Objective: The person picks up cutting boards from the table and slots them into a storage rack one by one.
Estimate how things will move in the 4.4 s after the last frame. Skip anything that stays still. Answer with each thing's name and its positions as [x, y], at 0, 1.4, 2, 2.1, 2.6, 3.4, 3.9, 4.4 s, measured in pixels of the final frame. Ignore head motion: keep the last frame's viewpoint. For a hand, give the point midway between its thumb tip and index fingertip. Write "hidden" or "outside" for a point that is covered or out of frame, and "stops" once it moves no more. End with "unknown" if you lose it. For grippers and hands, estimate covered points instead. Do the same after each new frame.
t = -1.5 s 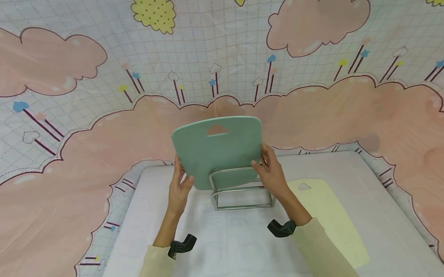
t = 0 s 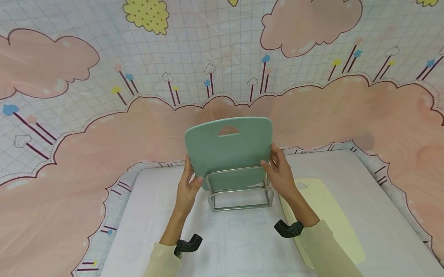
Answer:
green cutting board: [230, 154] [237, 152] stops
left hand: [190, 166] [197, 160] [197, 156] [197, 155] [198, 154] [198, 156] [199, 161] [201, 169]
right hand: [261, 153] [268, 152] [268, 149] [268, 149] [268, 148] [266, 148] [267, 151] [276, 162]

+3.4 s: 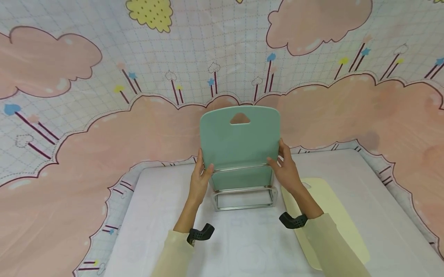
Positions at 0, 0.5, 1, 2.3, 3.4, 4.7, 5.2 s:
left hand: [201, 156] [202, 161] [204, 170] [260, 208] [274, 206] [287, 211] [296, 216]
right hand: [270, 148] [271, 152] [280, 163] [322, 204] [343, 210] [335, 205] unknown

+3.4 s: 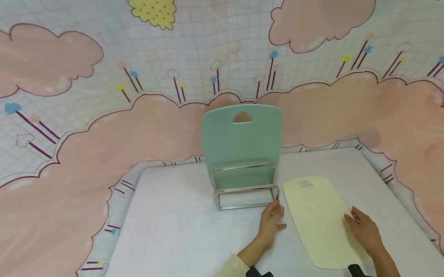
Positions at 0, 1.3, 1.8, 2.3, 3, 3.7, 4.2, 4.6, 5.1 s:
pale yellow cutting board: [324, 221] [325, 223] [326, 226] [329, 225] [330, 214] [329, 207] [329, 203] [331, 200] [331, 196]
left hand: [277, 205] [289, 210] [298, 214] [300, 209] [298, 197] [291, 194] [292, 191] [293, 189] [294, 187]
right hand: [345, 209] [336, 203] unknown

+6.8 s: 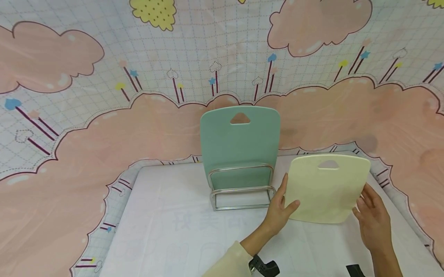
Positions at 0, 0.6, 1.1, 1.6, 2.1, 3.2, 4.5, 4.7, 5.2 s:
pale yellow cutting board: [324, 190] [325, 189] [325, 190] [327, 188] [325, 178] [305, 170] [294, 170] [291, 169] [283, 170]
right hand: [355, 191] [356, 192] [356, 193] [357, 190] [354, 184] [333, 175] [319, 173] [317, 174] [308, 174]

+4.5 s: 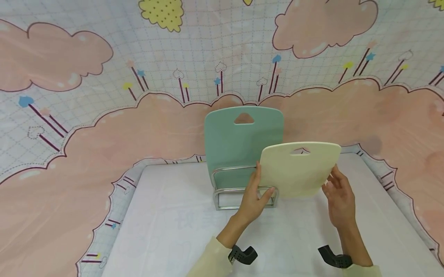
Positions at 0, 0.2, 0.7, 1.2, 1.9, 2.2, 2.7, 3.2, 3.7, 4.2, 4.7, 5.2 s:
pale yellow cutting board: [298, 170] [294, 170] [286, 170] [279, 171] [270, 171] [268, 172] [262, 174] [258, 174] [254, 178] [252, 180] stops
left hand: [261, 174] [259, 174] [252, 174] [245, 172] [237, 173] [235, 174] [231, 175] [227, 175] [223, 177] [222, 181] stops
right hand: [323, 174] [320, 175] [311, 175] [304, 174] [296, 175] [292, 175] [287, 177] [282, 178] [278, 181] [276, 183] stops

